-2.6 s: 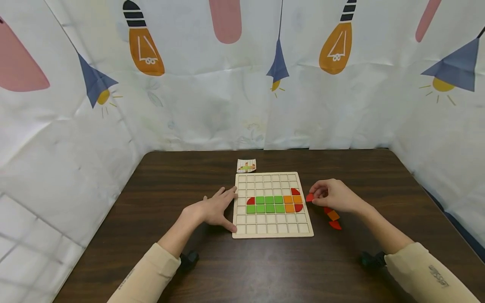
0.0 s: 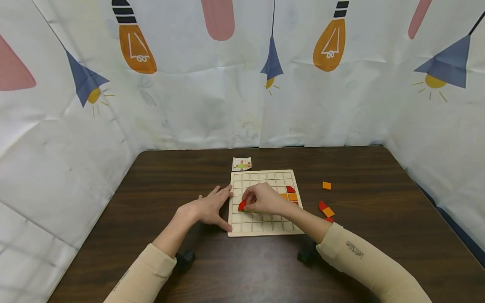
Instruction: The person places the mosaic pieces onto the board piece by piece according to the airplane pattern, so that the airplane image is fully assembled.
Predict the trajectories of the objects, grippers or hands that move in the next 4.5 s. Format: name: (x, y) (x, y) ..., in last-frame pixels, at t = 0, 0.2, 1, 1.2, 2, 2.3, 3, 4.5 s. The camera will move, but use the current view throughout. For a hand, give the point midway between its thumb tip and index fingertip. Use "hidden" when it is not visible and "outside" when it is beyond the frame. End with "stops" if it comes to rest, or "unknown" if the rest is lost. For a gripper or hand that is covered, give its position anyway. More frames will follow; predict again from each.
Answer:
right hand: (237, 208) (232, 209) (232, 209) (237, 209) (267, 197) (281, 195) (306, 186) (323, 187)

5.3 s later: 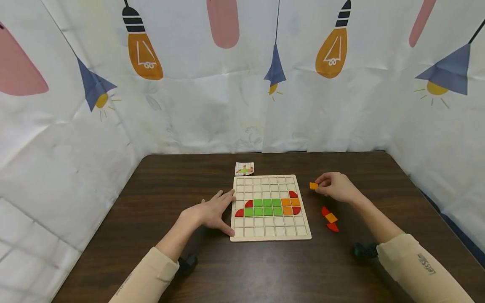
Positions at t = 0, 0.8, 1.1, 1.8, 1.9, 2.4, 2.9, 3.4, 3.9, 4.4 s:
orange square tile: (314, 186) (290, 188) (283, 189) (270, 193) stops
right hand: (311, 188) (286, 189) (278, 191) (264, 195) (263, 195) (260, 196) (263, 196) (278, 196) (297, 199) (315, 208)

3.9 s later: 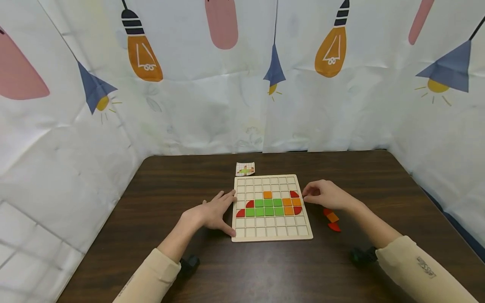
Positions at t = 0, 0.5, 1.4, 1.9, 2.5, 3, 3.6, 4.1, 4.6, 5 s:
red quarter-circle tile: (327, 212) (327, 212) (322, 204) (320, 201) (297, 189) (277, 187) (268, 184) stops
right hand: (298, 199) (316, 207) (317, 205) (316, 203) (293, 191) (271, 188) (262, 186) (261, 188) (265, 187) (276, 189)

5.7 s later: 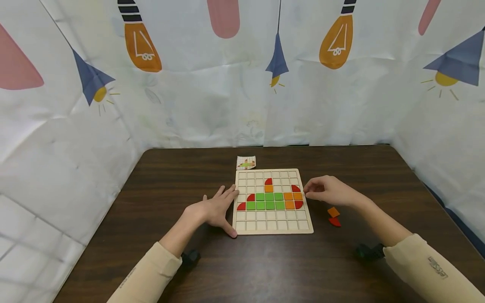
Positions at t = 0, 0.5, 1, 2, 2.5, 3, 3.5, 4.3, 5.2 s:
orange square tile: (333, 212) (333, 212) (333, 212) (329, 205) (320, 202) (307, 201) (296, 203) (281, 208) (271, 214)
right hand: (300, 196) (325, 206) (330, 215) (326, 208) (316, 205) (303, 205) (292, 206) (277, 211) (267, 218)

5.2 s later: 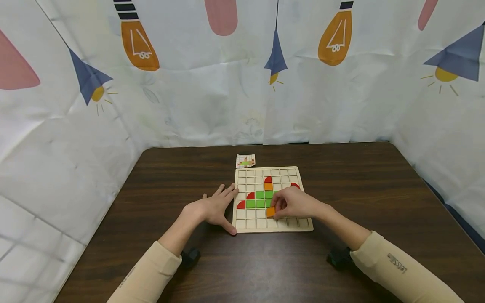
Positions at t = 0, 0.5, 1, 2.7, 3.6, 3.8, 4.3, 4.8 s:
red quarter-circle tile: (334, 219) (334, 219) (334, 219) (334, 218) (331, 216) (329, 215) (320, 214) (300, 214)
right hand: (267, 216) (271, 213) (286, 211) (332, 223) (328, 221) (326, 219) (317, 218) (297, 219)

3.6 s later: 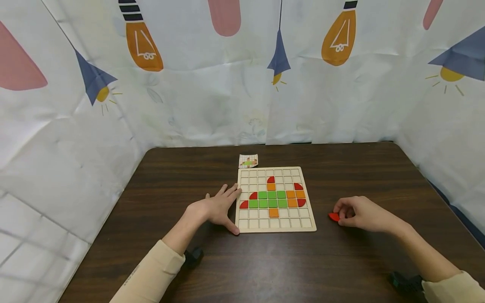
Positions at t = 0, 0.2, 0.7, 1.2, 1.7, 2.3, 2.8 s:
red quarter-circle tile: (334, 216) (332, 216) (323, 215) (303, 214) (291, 218) (278, 222) (276, 222)
right hand: (331, 221) (329, 220) (320, 219) (300, 219) (287, 222) (274, 227) (271, 228)

